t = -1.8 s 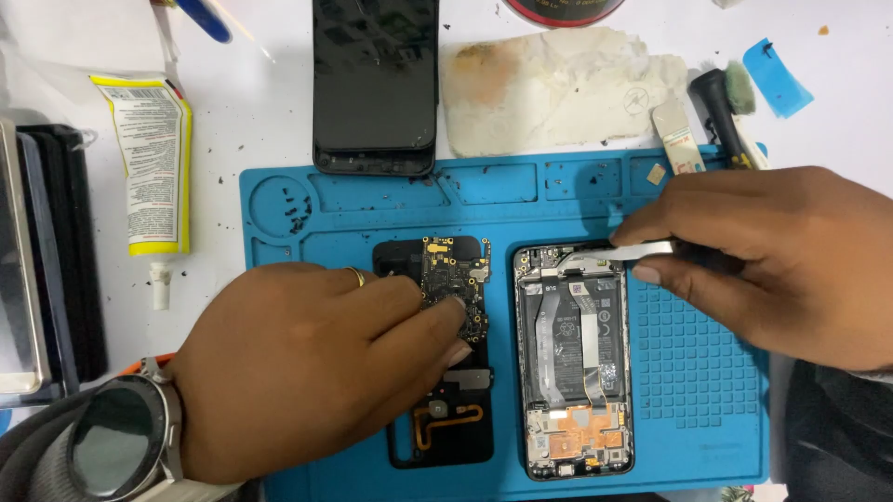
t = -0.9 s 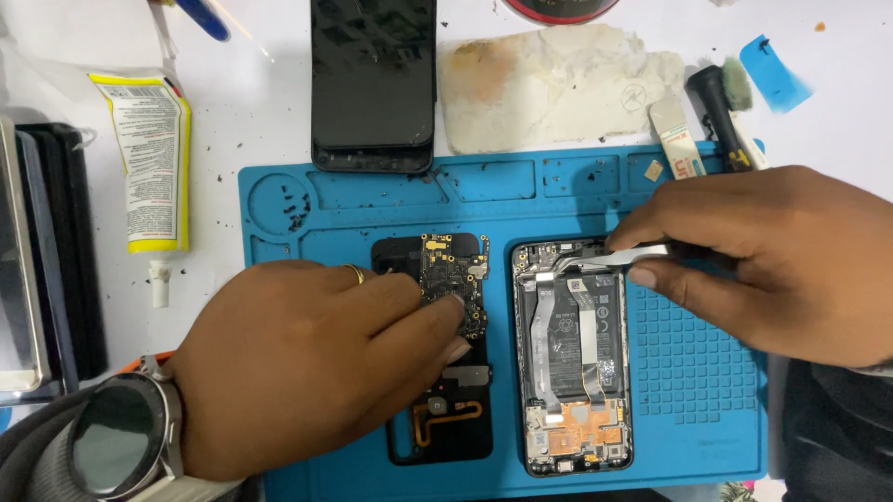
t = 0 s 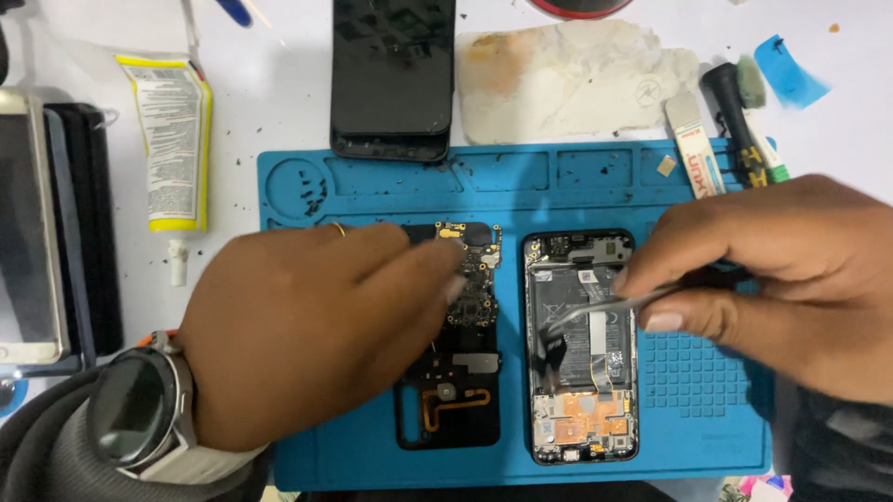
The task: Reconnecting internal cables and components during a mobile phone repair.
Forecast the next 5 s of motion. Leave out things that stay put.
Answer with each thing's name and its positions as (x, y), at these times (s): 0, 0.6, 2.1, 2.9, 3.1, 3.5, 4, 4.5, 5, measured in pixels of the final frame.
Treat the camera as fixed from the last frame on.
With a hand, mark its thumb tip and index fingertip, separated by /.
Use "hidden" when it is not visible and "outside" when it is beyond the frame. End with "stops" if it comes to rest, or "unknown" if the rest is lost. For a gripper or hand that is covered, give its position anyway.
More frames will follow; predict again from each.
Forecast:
curved metal tweezers: (628, 301) (533, 310) (631, 260) (624, 259) (618, 260) (629, 250) (481, 351) (620, 265) (613, 256)
flat ribbon flex cable: (548, 354) (445, 351) stops
small black charging sub-board: (553, 248) (553, 248) (553, 248) (553, 248) (553, 251) (560, 248) (451, 349) (448, 342) (448, 342)
left hand: (447, 296)/(442, 262) (414, 230)/(396, 248) (428, 261)/(425, 240) (434, 269)/(427, 245) (436, 268)/(429, 243) (434, 266)/(427, 248) (422, 247)/(397, 265) (430, 256)/(411, 259) (424, 251)/(405, 251)
right hand: (656, 315)/(616, 269) (529, 331)/(517, 297) (655, 289)/(614, 248) (651, 293)/(605, 242) (659, 296)/(605, 247) (668, 285)/(629, 247) (532, 371)/(484, 352) (669, 284)/(612, 221) (614, 276)/(583, 219)

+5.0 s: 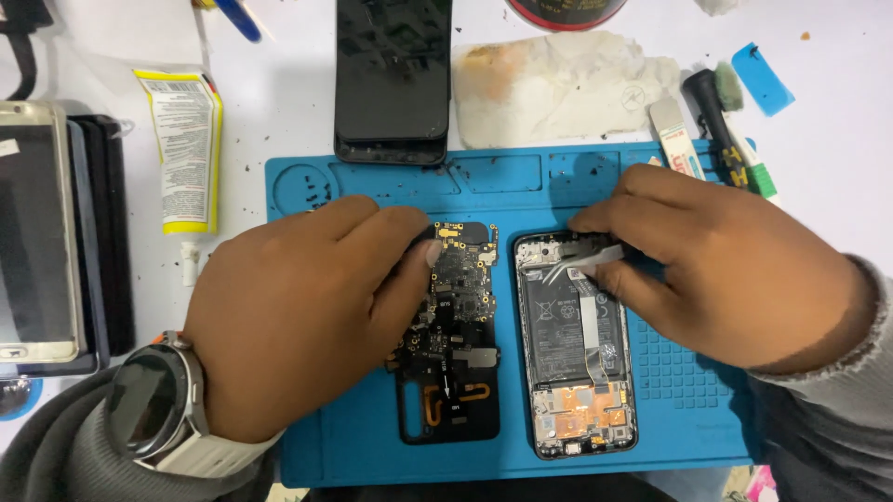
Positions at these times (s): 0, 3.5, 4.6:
curved metal tweezers: (603, 255) hidden (708, 196)
stained white wipe: (565, 92) (775, 59) (849, 119)
left hand: (423, 250)/(405, 251) (433, 338)/(343, 243) (533, 412)/(496, 316)
right hand: (604, 274)/(574, 221) (731, 131)/(749, 99) (656, 179)/(678, 141)

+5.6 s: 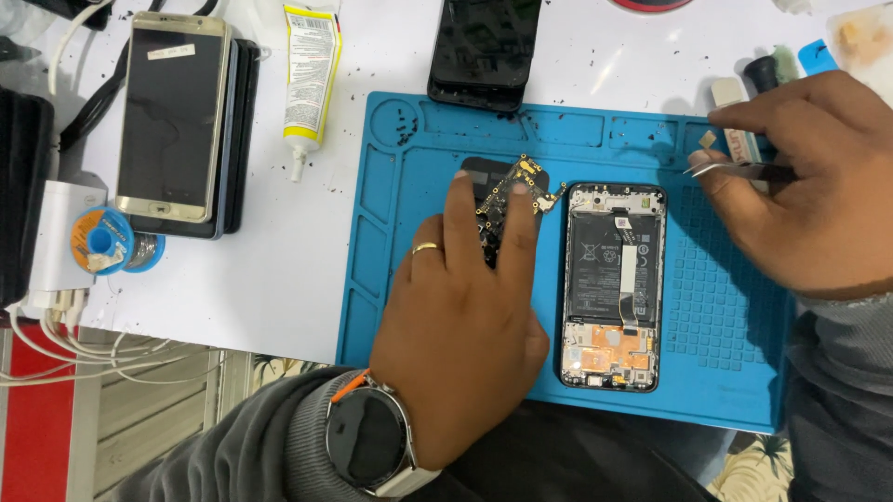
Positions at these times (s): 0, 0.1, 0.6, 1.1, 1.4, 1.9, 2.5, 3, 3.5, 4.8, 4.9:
curved metal tweezers: (751, 170) (751, 171) (744, 172) (744, 175) (743, 177) (539, 297) (514, 313) (516, 311) (556, 74) (653, 127) (703, 170)
black and gold motherboard: (513, 202) (513, 202) (520, 205) (523, 209) (524, 211) (519, 201) (490, 217) (487, 220) (480, 219) (455, 51) (493, 19)
black phone back cover: (486, 244) (485, 242) (475, 225) (479, 222) (479, 220) (477, 216) (448, 242) (443, 243) (435, 244) (416, 76) (465, 44)
black Samsung screen assembly with battery: (486, 36) (486, 36) (486, 36) (486, 36) (486, 36) (486, 36) (486, 36) (486, 36) (482, 34) (638, 116) (683, 149)
phone rear housing with blue circuit board: (474, 99) (474, 99) (474, 99) (474, 99) (474, 99) (474, 99) (474, 99) (474, 99) (470, 102) (634, 141) (675, 175)
left hand: (517, 313)/(521, 193) (510, 314)/(518, 188) (489, 307)/(493, 176) (464, 273)/(492, 168) (469, 262)/(499, 175) (473, 264)/(490, 176) (467, 323)/(406, 176) (458, 297)/(398, 189) (454, 299)/(392, 200) (448, 138)/(365, 88) (493, 98)/(407, 39)
right hand: (700, 160)/(721, 115) (701, 162)/(723, 115) (701, 164)/(724, 114) (703, 173)/(723, 117) (694, 167)/(711, 121) (521, 265)/(500, 221) (509, 260)/(482, 238) (514, 257)/(485, 239) (497, 76)/(552, 2) (585, 184)/(683, 154) (624, 218)/(700, 182)

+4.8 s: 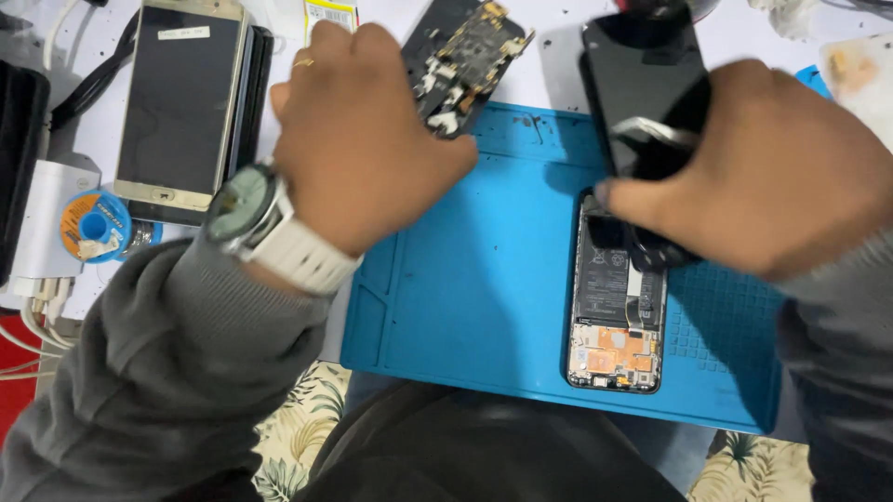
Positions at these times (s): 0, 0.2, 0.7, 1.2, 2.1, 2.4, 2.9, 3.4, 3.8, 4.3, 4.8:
curved metal tweezers: (667, 134) (712, 178) (694, 225) (537, 286) (491, 292) (591, 296) (648, 271) (696, 183) (753, 75) (777, 98) (551, 252)
black and gold motherboard: (477, 49) (513, 20) (512, 15) (510, 10) (510, 10) (510, 10) (510, 10) (510, 10) (510, 10) hidden hidden
black phone back cover: (444, 70) (491, 42) (526, 63) (500, 29) stops
open phone chassis with battery and copper foil: (618, 290) (618, 290) (618, 290) (618, 290) (618, 290) (618, 290) (630, 283) (695, 224) (584, 94) (503, 24) (503, 23)
black Samsung screen assembly with battery: (653, 123) (694, 157) (678, 194) (527, 237) (507, 253) stops
phone rear housing with blue circuit board: (647, 146) (685, 182) (669, 214) (520, 251) (505, 264) stops
left hand: (465, 135)/(385, 80) (508, 98)/(427, 35) (548, 30)/(507, 30) outside (514, 108)/(504, 108) (518, 186)/(511, 145) (518, 201)/(510, 152) (526, 169)/(512, 135) (535, 108)/(550, 104) outside outside/(421, 37)
right hand: (598, 186)/(693, 161) (633, 221)/(707, 189) (628, 267)/(721, 163) (486, 326)/(590, 224) (445, 293)/(574, 190) (530, 291)/(646, 216) (581, 290)/(671, 258) (749, 193)/(772, 177) (669, 86)/(653, 108) (704, 94)/(696, 99) (489, 268)/(562, 163)

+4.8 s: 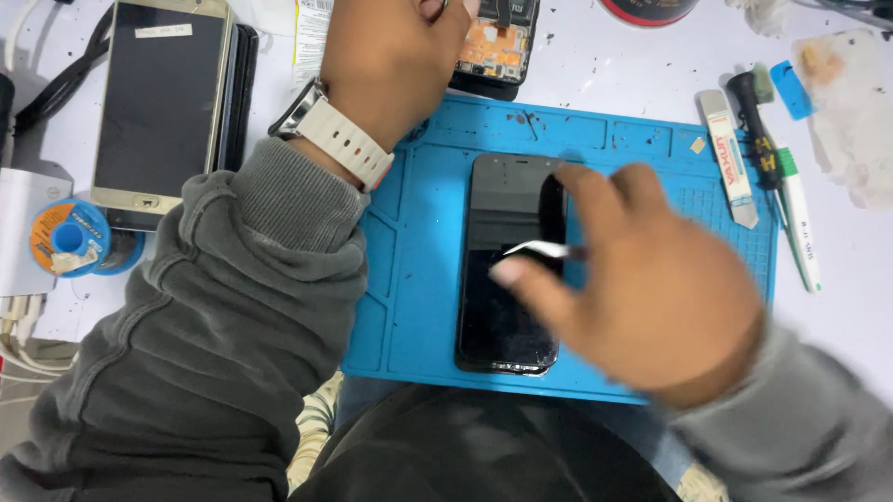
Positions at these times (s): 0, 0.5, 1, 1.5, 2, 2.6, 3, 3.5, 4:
curved metal tweezers: (555, 251) (531, 255) (569, 243) (652, 218) (758, 187) (785, 210) (801, 223) (712, 243) (648, 240)
black Samsung screen assembly with battery: (512, 259) (541, 250) (567, 241) (588, 239) (637, 208) (732, 214) (709, 260) (675, 265) (664, 260)
phone rear housing with blue circuit board: (509, 269) (541, 267) (564, 258) (555, 261) (555, 261) (555, 261) (555, 261) (538, 262) (534, 259)
left hand: outside/(415, 40) outside (498, 13)/(475, 16) (502, 29)/(459, 31) (602, 178)/(623, 132) (610, 212)/(649, 153) (579, 245)/(618, 202) (569, 258)/(586, 235) (564, 127)/(590, 115)
right hand: (495, 269)/(561, 163) (489, 261)/(608, 149) (514, 261)/(644, 167) (640, 210)/(645, 214) (688, 188)/(671, 178) (735, 189)/(672, 156) (723, 223)/(714, 219) (684, 251)/(737, 207) (623, 243)/(618, 228)

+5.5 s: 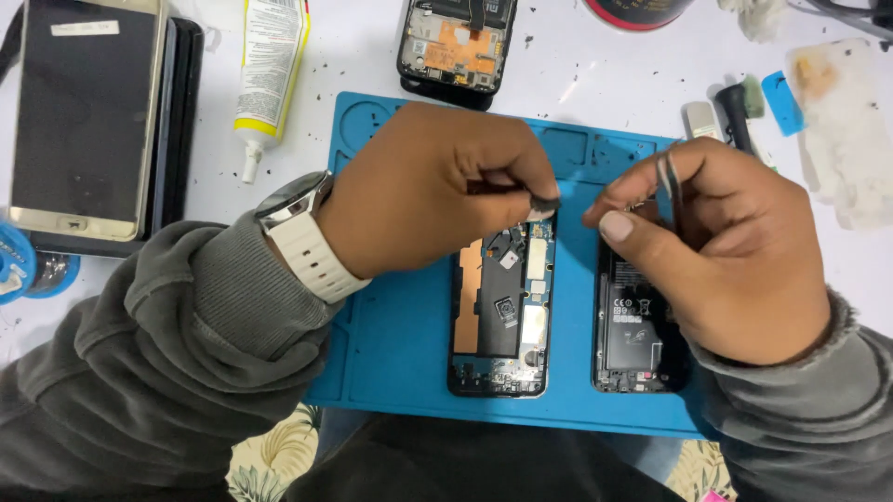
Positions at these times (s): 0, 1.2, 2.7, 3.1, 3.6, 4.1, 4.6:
curved metal tweezers: (670, 192) (665, 189) (731, 162) (683, 198) (671, 200) (656, 209) (657, 207)
small square speaker module: (543, 206) (587, 229) (670, 187) (633, 208) (623, 206) stops
left hand: (534, 193)/(551, 196) (576, 233)/(602, 220) (539, 250)/(550, 242) (536, 245)/(545, 234) (543, 251)/(545, 230) (543, 246)/(537, 231) (544, 246)/(537, 230)
right hand: (606, 213)/(617, 198) (628, 218)/(600, 237) (679, 188)/(687, 172) (640, 213)/(643, 197) (639, 208)/(643, 211) (628, 228)/(627, 199) (634, 221)/(627, 202)

